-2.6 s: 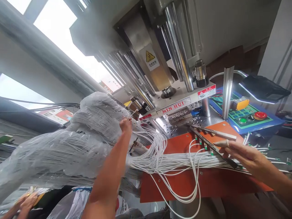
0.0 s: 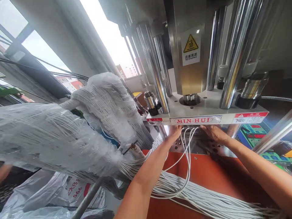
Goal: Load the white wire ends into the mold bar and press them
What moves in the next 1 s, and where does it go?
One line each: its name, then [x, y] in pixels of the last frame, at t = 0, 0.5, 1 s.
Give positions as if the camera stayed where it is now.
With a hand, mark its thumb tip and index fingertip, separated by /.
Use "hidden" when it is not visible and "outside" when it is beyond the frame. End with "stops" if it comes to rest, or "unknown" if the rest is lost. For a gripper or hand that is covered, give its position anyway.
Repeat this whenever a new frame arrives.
bunch of white wires with green ends: [187, 145] [188, 158] [188, 158]
left hand: [181, 124]/[182, 123] [196, 134]/[199, 130] [194, 139]/[194, 132]
right hand: [203, 127]/[200, 127] [211, 133]/[200, 129] unknown

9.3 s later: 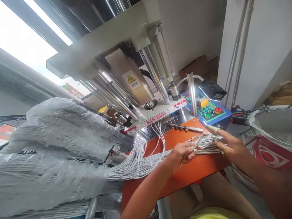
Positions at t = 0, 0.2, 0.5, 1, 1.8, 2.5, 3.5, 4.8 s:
slotted metal mold bar: [184, 128] [184, 128] [184, 128] [184, 128] [181, 134] stops
bunch of white wires with green ends: [194, 146] [192, 147] [188, 157] [174, 149] [171, 147] [174, 147] [169, 149] [174, 151]
left hand: [195, 148]/[201, 150] [197, 148]/[202, 151] [197, 145]/[199, 153] [181, 145]/[181, 145] [177, 144]/[177, 145] [180, 142]/[180, 144] [171, 133]/[171, 134] [178, 138]/[175, 141]
right hand: [215, 139]/[211, 127] [219, 135]/[209, 125] [195, 147]/[186, 136] [195, 145]/[189, 141] [186, 138]/[183, 136] [184, 140]/[182, 139] [180, 141]/[183, 139] [180, 141]/[183, 138]

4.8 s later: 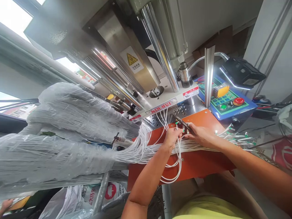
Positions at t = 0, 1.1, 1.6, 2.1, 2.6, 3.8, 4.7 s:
left hand: [184, 130]/[180, 134] [177, 119]/[180, 117] [184, 117]/[187, 118] [173, 120]/[174, 118] [180, 126]/[180, 125] stops

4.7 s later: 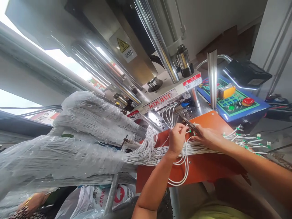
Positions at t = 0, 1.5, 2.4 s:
right hand: [193, 136]/[195, 132] [194, 136]/[196, 133] [198, 137]/[202, 131]

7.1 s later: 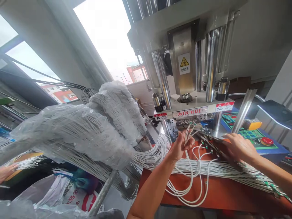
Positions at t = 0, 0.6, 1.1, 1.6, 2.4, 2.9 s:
bunch of white wires with green ends: [188, 137] [186, 130] [192, 128] [197, 132] [149, 116] hidden
single white wire: hidden hidden [207, 133] [207, 134] [236, 159] [239, 187]
left hand: [181, 132]/[194, 132] [191, 132]/[196, 133] [197, 131]/[201, 130] [204, 136]/[206, 138] [151, 111]/[154, 113] unknown

